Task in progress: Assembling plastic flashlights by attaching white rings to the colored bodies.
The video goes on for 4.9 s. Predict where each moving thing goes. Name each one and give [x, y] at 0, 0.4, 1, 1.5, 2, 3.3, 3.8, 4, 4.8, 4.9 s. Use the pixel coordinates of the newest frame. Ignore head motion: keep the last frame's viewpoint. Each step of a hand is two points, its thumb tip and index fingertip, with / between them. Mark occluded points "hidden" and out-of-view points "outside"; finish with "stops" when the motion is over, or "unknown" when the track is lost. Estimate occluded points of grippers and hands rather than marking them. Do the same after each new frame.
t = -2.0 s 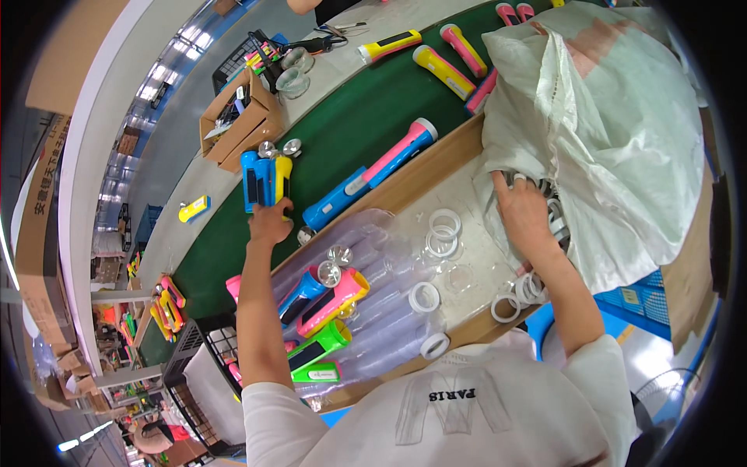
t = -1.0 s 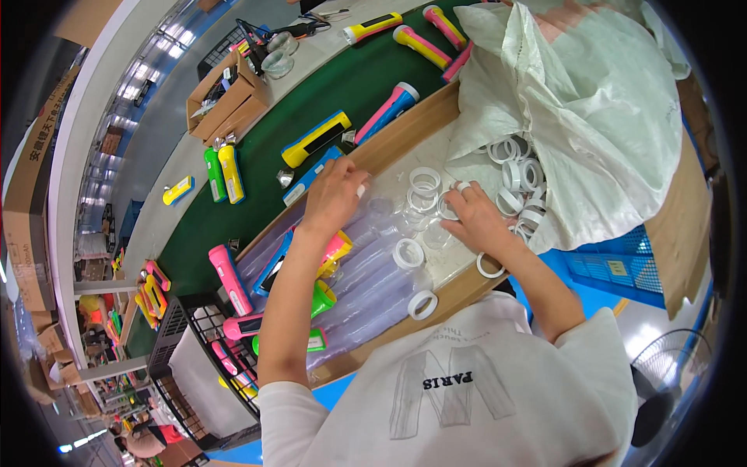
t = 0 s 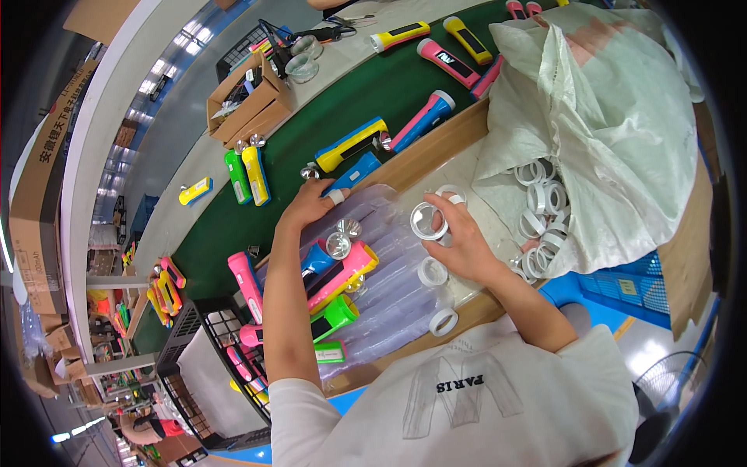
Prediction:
blue and yellow flashlight: [353, 175] [345, 167] [387, 242] [375, 238] [425, 307] [456, 258] [487, 302] [472, 273] [350, 166] [343, 168]
white plastic ring: [428, 221] [438, 212] [467, 208] [472, 245] [523, 303] [527, 210] [513, 237] [516, 237] [359, 141] [354, 138]
clear plastic lens: [428, 221] [435, 212] [435, 204] [436, 227] hidden hidden hidden hidden hidden hidden
left hand: [347, 193]/[334, 181] [332, 176]/[320, 171] [360, 268]/[353, 240] [354, 258]/[338, 227] [393, 327]/[395, 285] [395, 252]/[419, 259] [440, 342]/[478, 294] [449, 302]/[435, 269] [331, 202]/[320, 175] [371, 202]/[369, 177]
right hand: [428, 245]/[428, 197] [433, 237]/[433, 190] [429, 225]/[442, 169] [435, 259]/[432, 207] [444, 327]/[428, 268] [463, 195]/[434, 190] [482, 221]/[472, 224] [462, 231]/[469, 225] [467, 193]/[465, 188] [455, 199]/[459, 190]

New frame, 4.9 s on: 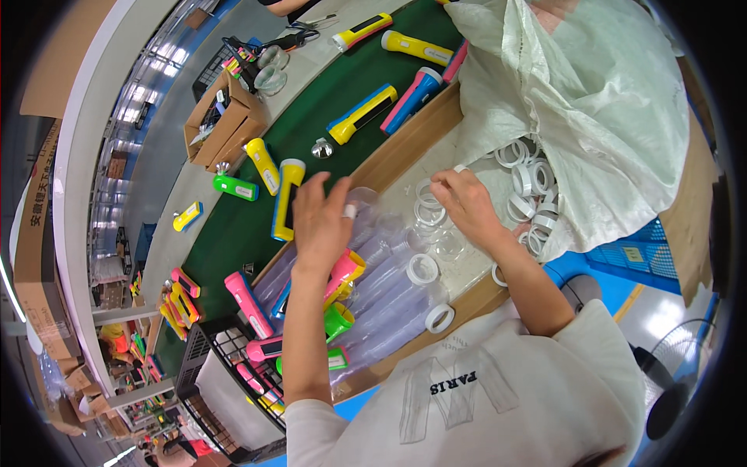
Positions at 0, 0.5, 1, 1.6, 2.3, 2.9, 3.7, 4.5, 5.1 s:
blue and yellow flashlight: [362, 113] [362, 113] [373, 104] [347, 107] [346, 252] [387, 290] [408, 239] [426, 301] [420, 283]
white plastic ring: [431, 194] [421, 193] [417, 196] [414, 205] [424, 243] [438, 243] hidden [415, 246] [421, 259]
clear plastic lens: hidden [368, 191] [417, 197] [414, 206] hidden hidden hidden hidden hidden
left hand: [351, 206]/[345, 182] [363, 202]/[367, 186] [349, 129]/[337, 107] [376, 173]/[362, 147] [401, 255]/[384, 211] [384, 319]/[363, 278] [397, 267]/[374, 240] [450, 320]/[446, 290] [433, 294]/[419, 272]
right hand: [436, 191]/[439, 181] [421, 214]/[423, 181] [419, 219]/[416, 174] [415, 231]/[413, 182] [422, 266]/[414, 198] [407, 258]/[399, 222] [426, 172]/[409, 189] [428, 215]/[420, 207] [428, 250]/[439, 238]

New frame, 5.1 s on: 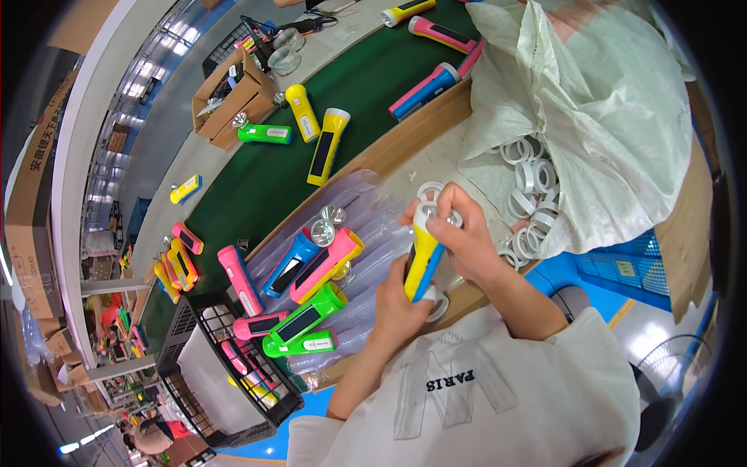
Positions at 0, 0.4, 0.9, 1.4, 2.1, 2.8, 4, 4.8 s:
blue and yellow flashlight: [425, 257] [417, 239] [383, 84] stops
yellow and blue flashlight: [303, 113] [303, 113] [303, 113] [303, 113] [303, 113] [317, 85] [420, 243] [422, 251]
white plastic ring: [437, 216] [427, 173] [392, 53] stops
white plastic ring: [431, 194] [431, 194] [431, 194] [425, 191] [439, 194] [439, 193] [436, 209] [440, 203]
left hand: [430, 282]/[418, 258] [412, 273]/[434, 252] [416, 193]/[428, 162] [441, 214]/[429, 169] [363, 195]/[379, 179] [331, 110]/[326, 95] [388, 301]/[405, 272] [382, 304]/[395, 263]
right hand: [431, 231]/[443, 221] [456, 169]/[430, 176] [488, 153]/[503, 127] [472, 183]/[482, 178] [450, 169]/[421, 176] [455, 167]/[443, 193] [441, 181]/[413, 189] [447, 183]/[423, 188]

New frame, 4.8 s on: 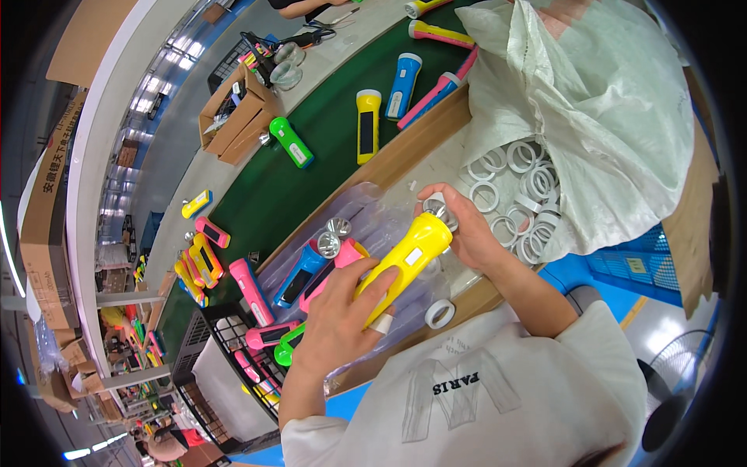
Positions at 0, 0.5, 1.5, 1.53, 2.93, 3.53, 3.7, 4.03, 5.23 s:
yellow and blue flashlight: [404, 264] [389, 328] [415, 287] [422, 270] [427, 278] [433, 250] [430, 245] [432, 271] [266, 175]
white plastic ring: [439, 211] [451, 308] hidden hidden [457, 220] [442, 208] [443, 214] [455, 227] [251, 165]
white plastic ring: [483, 197] [483, 197] [483, 197] [483, 197] [483, 197] [483, 197] [483, 197] [483, 197] [458, 193]
left hand: [384, 312]/[395, 272] [372, 355]/[377, 302] [396, 314]/[412, 283] [399, 311]/[420, 281] [451, 293]/[424, 264] [446, 290]/[439, 259] [463, 299]/[443, 267] [447, 340]/[474, 302] [363, 207]/[369, 194]
right hand: [444, 191]/[422, 196] [447, 311]/[404, 277] [444, 223]/[422, 225] [448, 224]/[430, 226] [450, 220]/[461, 214] [443, 193]/[428, 184] [431, 209]/[427, 198] [476, 216]/[458, 219] [451, 208]/[466, 198]

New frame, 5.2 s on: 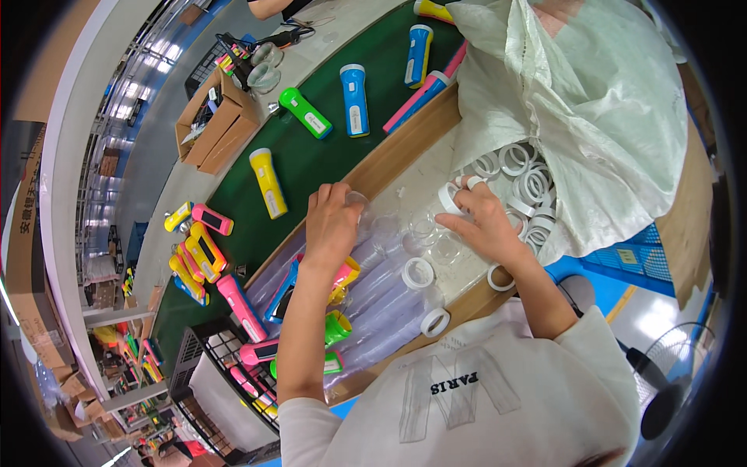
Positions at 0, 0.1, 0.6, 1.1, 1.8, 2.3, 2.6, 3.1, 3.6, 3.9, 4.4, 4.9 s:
green and blue flashlight: [306, 112] [306, 112] [306, 112] [315, 111] [381, 256] [390, 268] [394, 302] [390, 319] [396, 274] [404, 327] [399, 267] [423, 278]
white plastic ring: [452, 200] [440, 199] [421, 192] [424, 188] [423, 196] [433, 202] [454, 254] [450, 296] [434, 234] [456, 297] [425, 224] [432, 228]
clear plastic lens: [356, 203] [358, 204] [419, 190] [424, 187] hidden hidden hidden hidden hidden hidden hidden hidden
left hand: [352, 216]/[357, 202] [351, 219]/[360, 208] [403, 182]/[403, 173] [324, 129]/[322, 124] [364, 321]/[374, 304] [367, 321]/[367, 278] [376, 344]/[362, 290] [377, 346]/[366, 296] [374, 304]/[381, 284] [401, 356]/[390, 310] [390, 303]/[371, 268] [432, 305]/[404, 272]
right hand: [445, 217]/[460, 205] [433, 214]/[451, 211] [436, 166]/[409, 185] [438, 165]/[408, 181] [440, 175]/[409, 175] [431, 193]/[410, 191] [462, 276]/[414, 222] [441, 333]/[409, 269] [424, 207]/[394, 224] [454, 307]/[428, 290] [429, 199]/[398, 204] [442, 208]/[416, 214]

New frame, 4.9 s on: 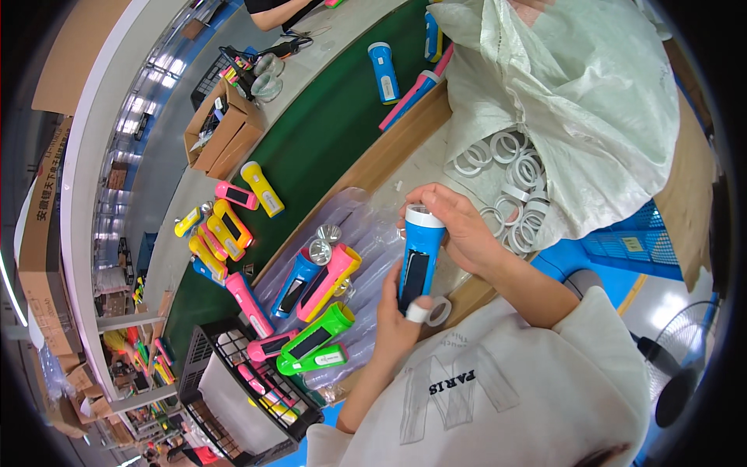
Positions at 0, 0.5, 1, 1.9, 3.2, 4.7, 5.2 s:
green and blue flashlight: [419, 263] [421, 300] [418, 265] [430, 275] [326, 151] stops
pink and yellow flashlight: [237, 195] [237, 195] [237, 195] [237, 195] [237, 195] [237, 195] [244, 174]
white plastic ring: [426, 216] [423, 245] [428, 223] [435, 218] [335, 122] stops
white plastic ring: hidden hidden hidden hidden [425, 191] [387, 202] [378, 205]
left hand: [430, 291]/[402, 261] [452, 313]/[452, 290] [443, 291]/[422, 267] [433, 306]/[474, 291] [347, 210]/[361, 198] [295, 163]/[295, 153] [263, 193]/[267, 183]
right hand: [431, 192]/[409, 201] [432, 238]/[425, 232] [426, 219]/[429, 211] [472, 215]/[450, 216] [428, 210]/[418, 171] [387, 226]/[380, 178] [382, 227]/[369, 181]

